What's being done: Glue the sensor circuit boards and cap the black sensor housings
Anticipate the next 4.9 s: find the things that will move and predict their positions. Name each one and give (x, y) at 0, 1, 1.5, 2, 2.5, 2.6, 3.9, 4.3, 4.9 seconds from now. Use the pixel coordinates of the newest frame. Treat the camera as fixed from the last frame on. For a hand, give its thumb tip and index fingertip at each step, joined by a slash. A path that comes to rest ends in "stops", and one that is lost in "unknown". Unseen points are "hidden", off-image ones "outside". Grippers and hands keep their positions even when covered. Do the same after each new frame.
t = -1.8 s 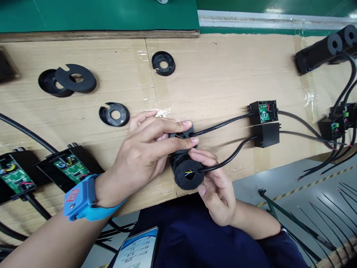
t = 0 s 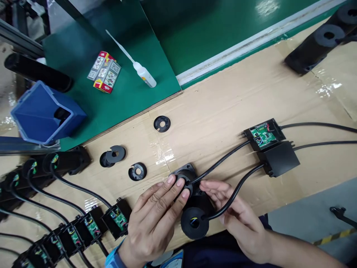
capped black sensor housing with cable: (196, 216) (195, 216) (195, 216) (195, 216) (194, 216) (192, 216) (237, 72) stops
capped black sensor housing with cable: (185, 181) (185, 182) (180, 186) (183, 184) (181, 184) (181, 185) (259, 48) stops
left hand: (172, 204)/(186, 194) (165, 199)/(176, 196) (177, 207)/(169, 202) (185, 195)/(178, 193) (201, 219)/(191, 221) (196, 216)/(187, 219) (187, 127)/(176, 53) outside outside/(61, 249)
right hand: (219, 210)/(208, 186) (240, 230)/(241, 227) (210, 184)/(207, 178) (206, 174)/(205, 172) (205, 189)/(204, 169) (218, 223)/(204, 172) (305, 181)/(341, 140) unknown

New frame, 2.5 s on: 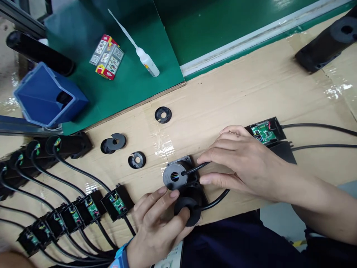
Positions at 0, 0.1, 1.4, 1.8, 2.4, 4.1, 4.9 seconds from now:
capped black sensor housing with cable: (189, 206) (187, 206) (244, 66) stops
capped black sensor housing with cable: (178, 174) (178, 175) (268, 42) stops
black sensor housing with green board and cable: (40, 150) (40, 150) (40, 150) (40, 150) (40, 150) (170, 168) (174, 162)
black sensor housing with green board and cable: (68, 145) (68, 145) (68, 145) (68, 145) (68, 145) (180, 146) (182, 147)
black notched ring cap: (137, 159) (137, 159) (137, 159) (137, 159) (137, 159) (137, 159) (141, 153)
left hand: (195, 210)/(186, 211) (191, 207)/(182, 208) (188, 118)/(181, 39) (67, 256)/(79, 245) (54, 245)/(64, 226) (185, 177)/(155, 149) (146, 161)/(146, 149)
right hand: (201, 181)/(201, 162) (211, 213)/(201, 164) (302, 181)/(344, 143) unknown

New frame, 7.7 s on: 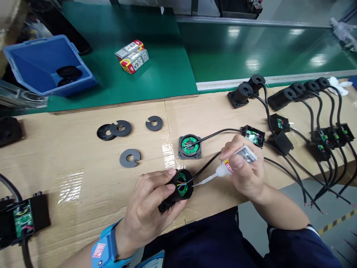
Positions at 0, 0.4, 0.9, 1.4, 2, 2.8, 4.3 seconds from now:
black sensor housing with green board and cable: (177, 188) (180, 187) (179, 188) (179, 187) (178, 188) (186, 187) (191, 191)
white glue bottle with long nozzle: (234, 163) (226, 164) (224, 164) (224, 164) (224, 162) (231, 155) (232, 151)
left hand: (181, 191)/(171, 190) (181, 190)/(175, 191) (180, 191)/(177, 192) (180, 191)/(177, 192) (181, 191)/(174, 188) (189, 196)/(179, 170) (193, 209)/(186, 174)
right hand: (229, 156)/(223, 162) (213, 167)/(218, 167) (211, 167)/(216, 171) (210, 167)/(217, 171) (209, 165)/(217, 169) (219, 151)/(219, 158) (223, 143)/(222, 153)

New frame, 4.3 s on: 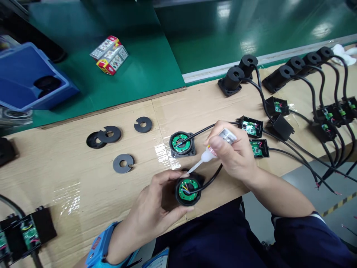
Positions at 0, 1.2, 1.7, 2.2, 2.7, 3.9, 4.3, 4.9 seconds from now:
white glue bottle with long nozzle: (216, 147) (231, 119) (234, 117) (218, 86) (153, 64) (153, 69) stops
left hand: (189, 208)/(177, 175) (161, 162)/(153, 142) (126, 138)/(121, 121) (21, 123)/(4, 109) outside/(46, 119) (26, 136)/(74, 123) (42, 203)/(73, 190) outside/(79, 177)
right hand: (207, 139)/(211, 149) (237, 90)/(226, 117) (244, 89)/(229, 114) (227, 70)/(214, 88) (147, 69)/(151, 61) (204, 102)/(198, 90) (200, 115)/(195, 107) (196, 117)/(193, 110)

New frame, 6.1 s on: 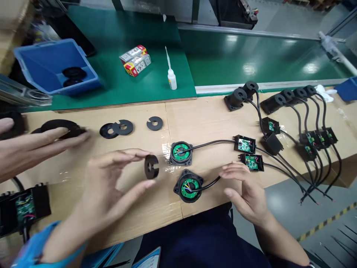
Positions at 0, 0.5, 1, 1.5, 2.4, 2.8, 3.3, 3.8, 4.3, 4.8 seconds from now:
black sensor housing with green board and cable: (189, 187) (185, 188) (185, 191) (186, 189) (185, 192) (182, 193) (184, 192) (181, 193) (182, 190) (181, 190)
black notched ring cap: (151, 167) (185, 173) (182, 196) (185, 193) (184, 192) (181, 193) (183, 193) (180, 194) (180, 191) (180, 189)
left hand: (147, 174)/(133, 152) (191, 186)/(180, 173) (181, 210)/(168, 176) (192, 204)/(190, 166) (194, 183)/(198, 164) (188, 183)/(194, 168) (189, 185)/(194, 170) (189, 183)/(196, 171) (190, 182)/(198, 173) unknown
right hand: (224, 189)/(223, 178) (203, 187)/(211, 181) (203, 183)/(208, 182) (202, 208)/(206, 198) (191, 214)/(191, 204) (191, 208)/(192, 206) (194, 208)/(193, 202) (200, 200)/(206, 200) (194, 195)/(203, 171) unknown

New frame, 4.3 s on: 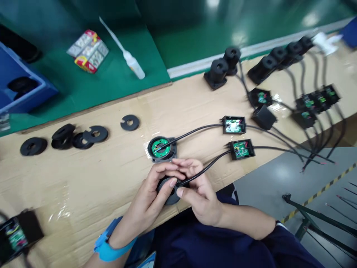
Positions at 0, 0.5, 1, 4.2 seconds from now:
black sensor housing with green board and cable: (169, 189) (169, 194) (168, 199) (167, 192)
black notched ring cap: (168, 190) (168, 195) (168, 200) (168, 192)

